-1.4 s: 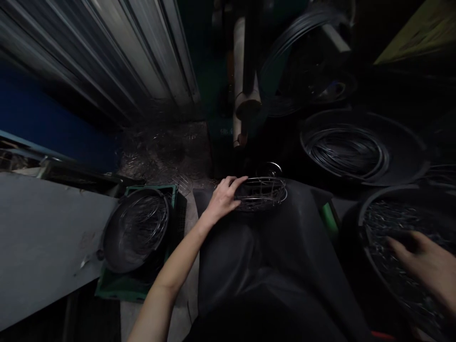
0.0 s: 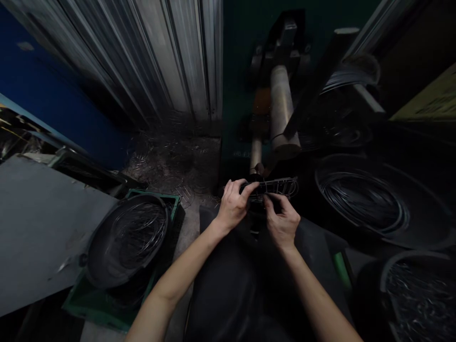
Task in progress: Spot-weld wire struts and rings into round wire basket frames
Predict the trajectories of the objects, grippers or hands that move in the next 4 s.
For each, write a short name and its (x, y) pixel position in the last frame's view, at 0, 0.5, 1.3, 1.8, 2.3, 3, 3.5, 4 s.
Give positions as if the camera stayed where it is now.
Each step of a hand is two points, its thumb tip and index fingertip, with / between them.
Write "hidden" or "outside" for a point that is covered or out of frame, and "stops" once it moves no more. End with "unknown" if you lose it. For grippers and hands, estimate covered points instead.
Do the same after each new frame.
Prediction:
round wire basket frame: (263, 189) (262, 184) (262, 183) (256, 185) (258, 197) (266, 211) (262, 212) (262, 205)
short wire strut: hidden hidden hidden hidden hidden hidden (281, 230) (266, 204)
left hand: (245, 197)/(256, 183) (244, 192)/(255, 178) (244, 189)/(255, 174) (236, 194)/(227, 180) (240, 215)/(249, 213) (251, 219)/(253, 201) (251, 221)/(255, 202) (252, 214)/(257, 196)
right hand: (266, 198)/(265, 197) (265, 191)/(265, 190) (265, 191)/(261, 189) (399, 299)/(414, 312) (397, 316)/(412, 326) unknown

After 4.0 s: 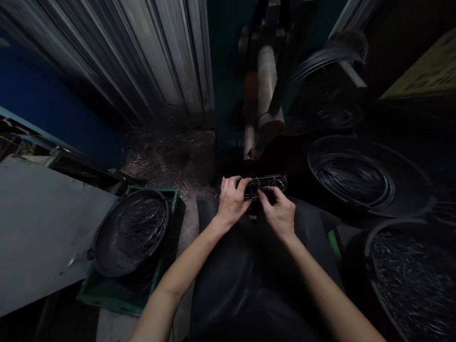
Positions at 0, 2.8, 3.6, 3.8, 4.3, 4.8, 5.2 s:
round wire basket frame: (255, 187) (259, 187) (253, 182) (254, 183) (254, 180) (251, 174) (254, 173)
short wire strut: hidden hidden hidden (286, 225) (263, 181) (257, 175) (258, 174)
left hand: (247, 197)/(250, 180) (232, 198)/(239, 176) (238, 194)/(246, 173) (239, 194)/(247, 174) (239, 189)/(252, 173) (238, 184)/(248, 168) (239, 184)/(249, 167)
right hand: (260, 191)/(260, 191) (407, 266)/(427, 283) (295, 226)/(291, 226) (292, 229)/(292, 230) (263, 184)/(263, 185) (258, 180)/(258, 180) (260, 179)/(259, 179)

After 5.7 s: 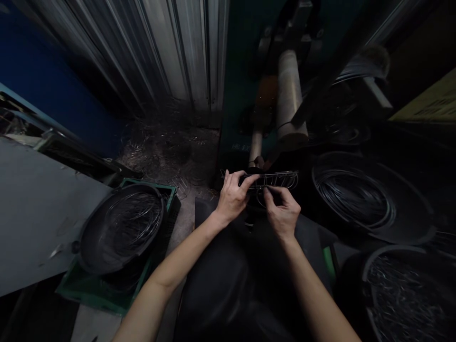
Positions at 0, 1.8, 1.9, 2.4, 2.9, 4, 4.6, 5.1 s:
round wire basket frame: (261, 182) (257, 178) (252, 178) (259, 222) (259, 219) (261, 192) (261, 183) (261, 179)
short wire strut: hidden hidden hidden hidden hidden (266, 191) (265, 184) (264, 179)
left hand: (244, 190)/(256, 175) (233, 186)/(225, 169) (232, 188)/(225, 170) (241, 226)/(257, 206) (237, 216)/(256, 201) (246, 197)/(259, 184) (246, 190)/(258, 176) (246, 185)/(258, 172)

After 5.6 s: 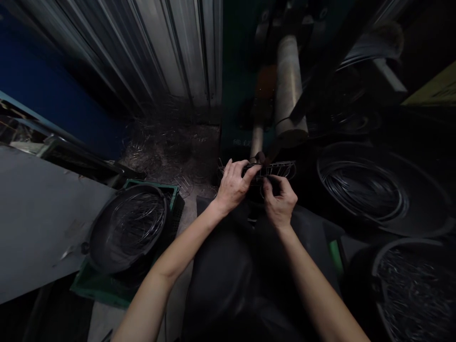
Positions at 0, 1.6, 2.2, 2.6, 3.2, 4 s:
round wire basket frame: (261, 173) (259, 210) (268, 217) (265, 190) (260, 174) (260, 171)
short wire strut: hidden hidden (279, 213) (268, 191) (263, 178) (266, 172)
left hand: (247, 178)/(259, 167) (254, 220)/(255, 197) (257, 219)/(266, 202) (253, 199)/(257, 182) (251, 187)/(255, 172) (255, 178)/(256, 165)
right hand: (266, 181)/(265, 179) (421, 299)/(414, 294) (280, 217)/(281, 220) (268, 197)/(269, 196) (265, 184)/(265, 183) (267, 179)/(267, 178)

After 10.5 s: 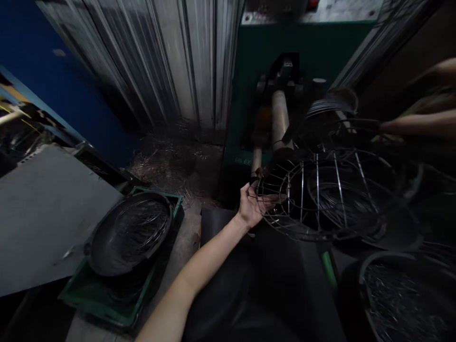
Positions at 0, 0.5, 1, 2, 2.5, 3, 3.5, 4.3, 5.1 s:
round wire basket frame: (328, 190) (358, 213) (285, 240) (243, 153) (244, 139) (250, 141) (249, 146) (246, 152) (252, 148)
left hand: (251, 182)/(265, 179) (268, 195)/(268, 199) (225, 216)/(221, 209) unknown

